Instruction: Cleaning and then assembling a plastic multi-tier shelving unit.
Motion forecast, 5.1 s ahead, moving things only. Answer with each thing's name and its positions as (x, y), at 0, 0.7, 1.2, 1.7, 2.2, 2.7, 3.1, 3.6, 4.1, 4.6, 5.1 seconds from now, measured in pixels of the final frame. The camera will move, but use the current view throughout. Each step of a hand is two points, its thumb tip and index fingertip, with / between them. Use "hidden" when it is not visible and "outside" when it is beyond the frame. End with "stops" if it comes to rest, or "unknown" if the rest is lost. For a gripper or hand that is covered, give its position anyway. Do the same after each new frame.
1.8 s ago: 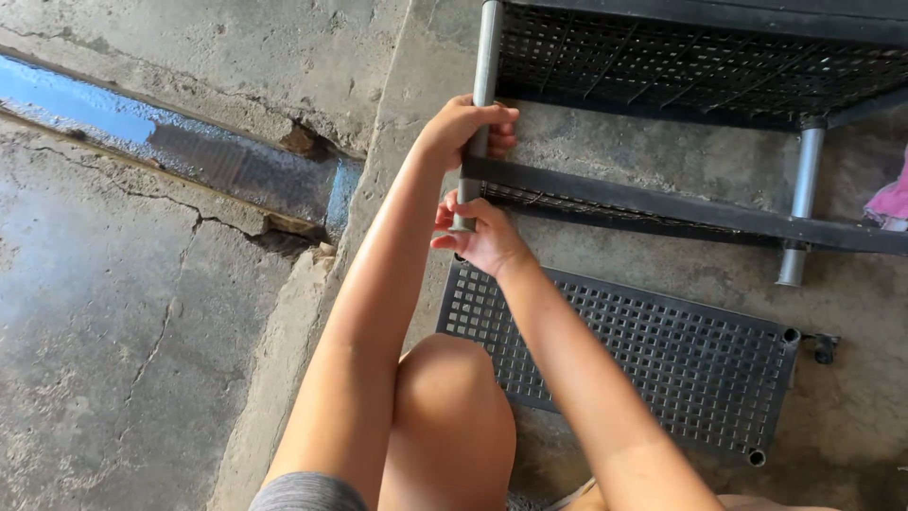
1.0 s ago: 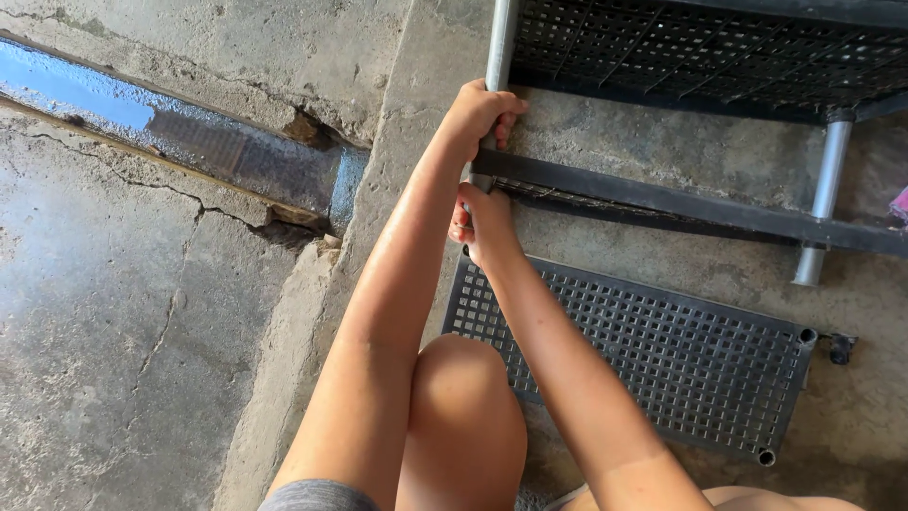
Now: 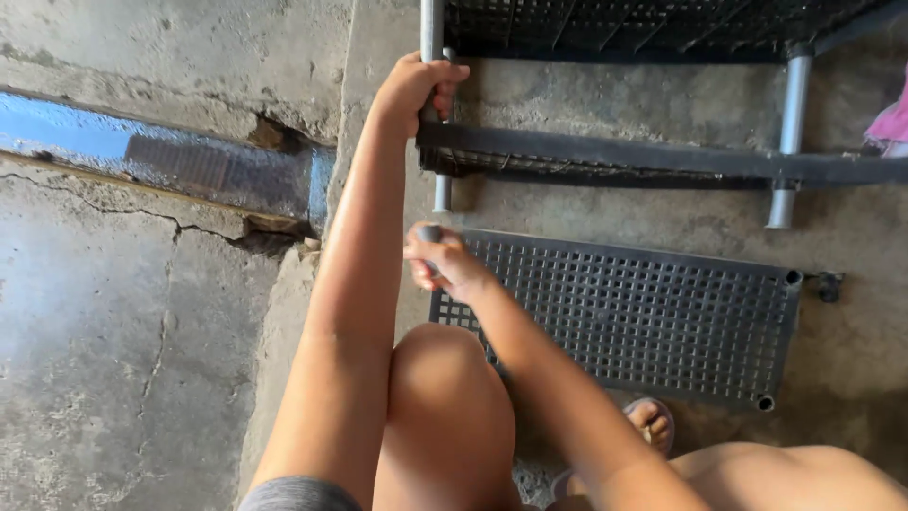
black plastic shelving unit with gray poles: (631, 28) (658, 16) (658, 16) (658, 16) (658, 16) (575, 6) (562, 8) (560, 17) (556, 12) (554, 25) (483, 1)
black perforated shelf with broken corner: (653, 160) (653, 160) (653, 160) (653, 160) (653, 160) (610, 151) (591, 144) (581, 146) (568, 134) (563, 149) (659, 144)
short gray tube: (430, 244) (770, 250) (760, 302) (778, 316) stops
left hand: (462, 71)/(443, 73) (732, 271)/(752, 230) (713, 276)/(728, 250) (739, 264)/(753, 224) (505, 15)/outside (392, 72)/(396, 93) (391, 72)/(392, 93) (392, 79)/(394, 99) (376, 102)/(393, 106) (368, 88)/(382, 91) (360, 83)/(336, 44)
right hand: (411, 247)/(426, 248) (734, 252)/(741, 242) (738, 307)/(762, 303) (819, 276)/(841, 267) (771, 150)/(805, 126) (412, 135)/(414, 125) (420, 129)/(406, 123) (433, 137)/(422, 128) (356, 40)/(370, 65) (360, 64)/(399, 53) (543, 185)/(547, 144)

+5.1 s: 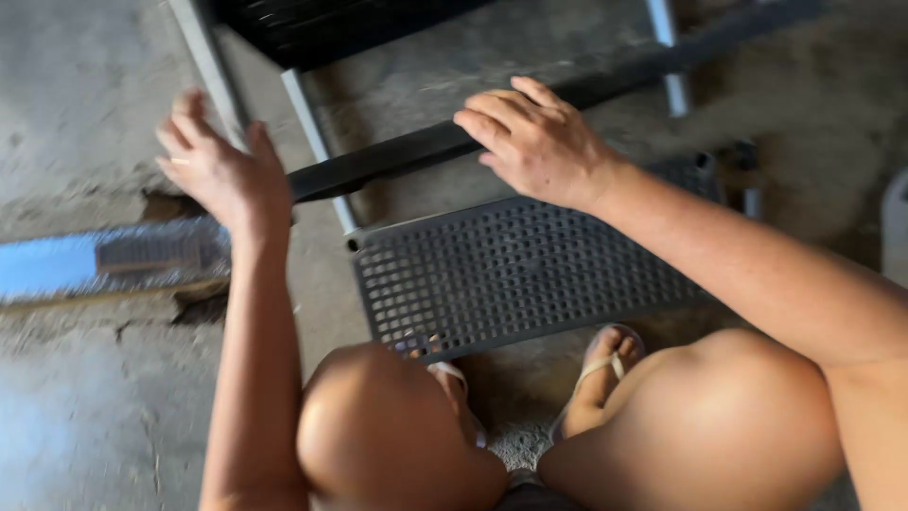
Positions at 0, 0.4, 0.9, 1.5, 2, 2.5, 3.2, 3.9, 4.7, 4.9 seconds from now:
black plastic shelving unit with gray poles: (369, 21) (369, 21) (369, 21) outside outside outside outside outside outside outside
black perforated shelf with broken corner: (567, 99) (567, 99) (587, 90) (612, 76) (609, 70) (630, 57) (604, 63) (583, 80) (586, 125) (586, 125)
short gray tube: (677, 95) (677, 95) (638, 114) (646, 131) (648, 127) (649, 124) (654, 104) (738, 112) (774, 199) (774, 199)
left hand: (269, 130)/(227, 103) (624, 114)/(624, 42) (613, 76)/(622, 63) (709, 38)/outside (715, 19)/(738, 1) (722, 7)/outside (728, 3)/outside (734, 1)/outside (669, 43)/outside (462, 13)/outside
right hand: (487, 166)/(472, 125) (674, 116)/(690, 122) (619, 128)/(652, 123) (622, 113)/(625, 124) (614, 115)/(622, 125) (620, 111)/(615, 119) (628, 111)/(644, 95) (700, 124)/(722, 107) (769, 169)/(774, 160) (691, 194)/(680, 183)

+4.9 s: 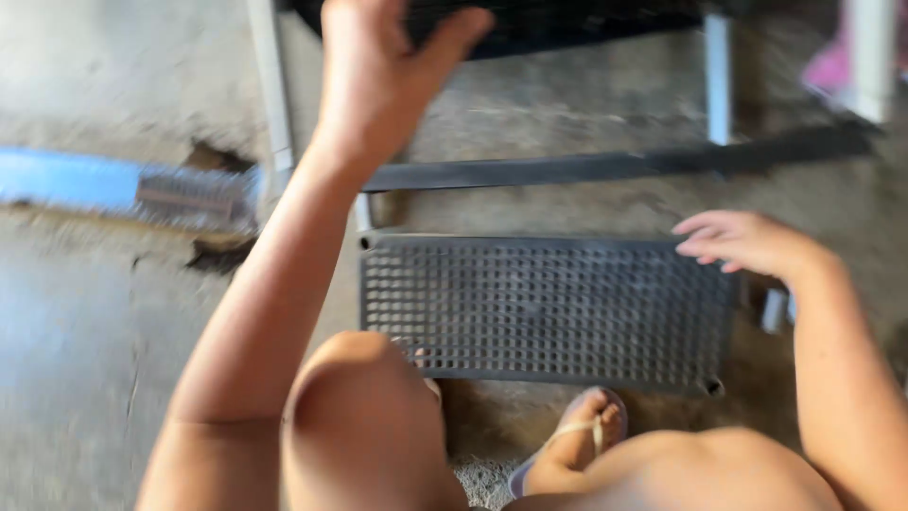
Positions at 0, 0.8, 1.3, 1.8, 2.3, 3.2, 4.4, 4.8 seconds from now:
black plastic shelving unit with gray poles: (539, 21) (539, 21) outside outside (439, 8) outside outside outside
black perforated shelf with broken corner: (567, 168) (567, 168) (419, 129) (418, 123) (444, 131) (436, 111) (490, 142) (518, 139)
short gray tube: (363, 213) (351, 206) (345, 203) (335, 217) (343, 213) (358, 228) (774, 230) (746, 244)
left hand: (487, 13)/outside (384, 190)/(364, 186) (388, 195)/(367, 168) (381, 171)/(365, 135) (388, 170)/(377, 155) (369, 163)/(360, 153) (312, 178)/(304, 169) (379, 236)/(346, 214)
right hand: (686, 248)/(679, 235) (387, 187)/(390, 187) (369, 183)/(369, 186) (361, 197)/(367, 210) (360, 193)/(363, 208) (368, 226)/(380, 222) (749, 238)/(785, 228) (740, 241)/(771, 235)

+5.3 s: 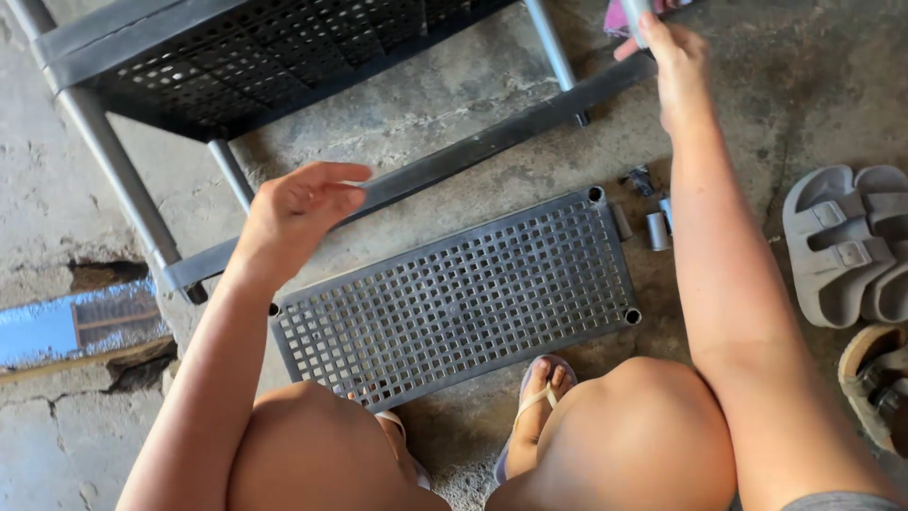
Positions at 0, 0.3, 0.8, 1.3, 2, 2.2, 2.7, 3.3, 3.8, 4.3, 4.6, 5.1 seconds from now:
black plastic shelving unit with gray poles: (270, 57) (371, 44) outside outside outside outside outside outside outside outside outside outside
black perforated shelf with broken corner: (426, 170) (426, 170) (467, 143) (464, 153) (436, 155) (427, 160) (376, 181) (547, 143) (538, 121) (553, 124) (556, 124) (540, 128)
left hand: (364, 208)/(370, 186) (143, 182)/(149, 160) (236, 187)/(266, 186) (236, 186)/(262, 175) (309, 191)/(320, 197) (308, 192)/(319, 190) (302, 185)/(313, 178) (378, 197)/(379, 201) (375, 167)/(372, 177) (374, 169)/(370, 181) (373, 167)/(373, 180) (383, 163)/(392, 174)
right hand: (647, 22)/(627, 45) (665, 13)/(659, 19) (234, 163)/(254, 172) (211, 168)/(246, 178) (251, 207)/(251, 215) (243, 211)/(232, 218) (202, 267)/(185, 261) (359, 263)/(375, 271) (363, 260)/(387, 263) (376, 264)/(397, 256) (415, 248)/(422, 253) (396, 235)/(376, 228)

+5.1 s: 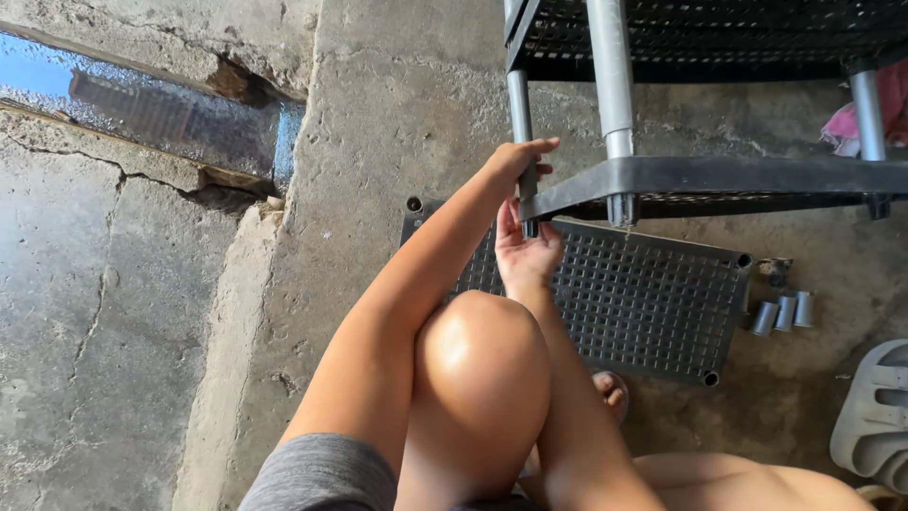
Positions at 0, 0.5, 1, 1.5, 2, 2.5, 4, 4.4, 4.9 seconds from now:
black plastic shelving unit with gray poles: (724, 40) (705, 43) (690, 49) (675, 54) (640, 52) (627, 56) (674, 19) (680, 14) (673, 4)
black perforated shelf with broken corner: (738, 186) (719, 187) (720, 179) (740, 203) (703, 187) (680, 212) (647, 178) (674, 171) (546, 162)
left hand: (553, 144)/(542, 157) (544, 145)/(533, 156) (518, 126)/(508, 143) (491, 128)/(499, 136) (489, 76)/(488, 86) (475, 64)/(464, 69) (727, 185)/(744, 171) (742, 179)/(767, 166) (671, 234)/(668, 233)
right hand: (542, 215)/(520, 200) (579, 204)/(537, 183) (556, 220)/(522, 208) (557, 157)/(577, 152) (454, 155)/(480, 159) (748, 157)/(795, 108) (680, 196)/(664, 199) (686, 180)/(674, 182) (669, 179)/(664, 174)

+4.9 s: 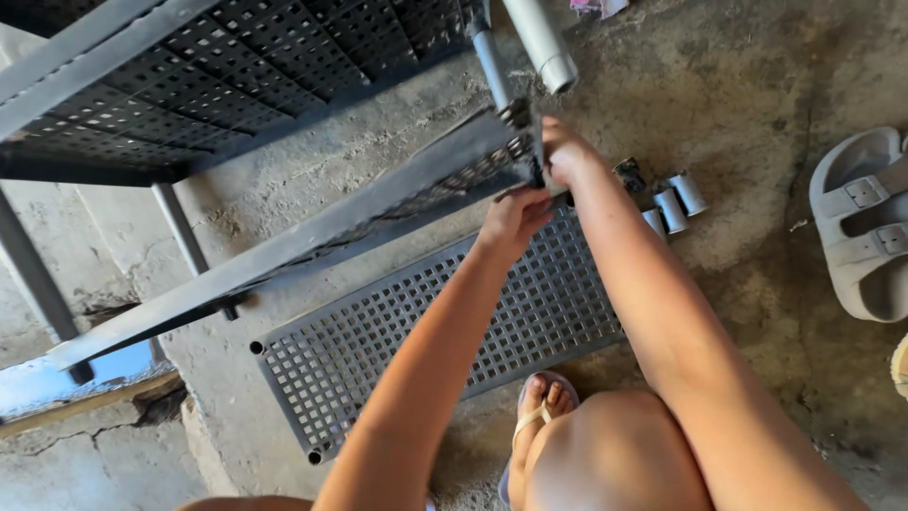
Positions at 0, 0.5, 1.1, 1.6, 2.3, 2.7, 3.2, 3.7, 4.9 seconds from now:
black plastic shelving unit with gray poles: (234, 78) (258, 90) (259, 97) (251, 95) (237, 123) (210, 131) (236, 127) (339, 89) (339, 89)
black perforated shelf with broken corner: (326, 238) (335, 246) (329, 237) (329, 247) (320, 289) (302, 386) (316, 316) (417, 329) outside
left hand: (541, 195)/(543, 192) (523, 189)/(528, 175) (523, 184)/(526, 175) (560, 256)/(559, 244) (540, 218)/(534, 193) (568, 319)/(564, 281) (558, 305)/(557, 295) (446, 254)/(459, 234) (781, 228)/(858, 104)
right hand: (518, 128)/(514, 125) (522, 125)/(518, 131) (507, 106)/(504, 126) (488, 120)/(499, 130) (471, 148)/(485, 157) (485, 105)/(496, 89) (501, 150)/(534, 84) (545, 223)/(549, 219) outside

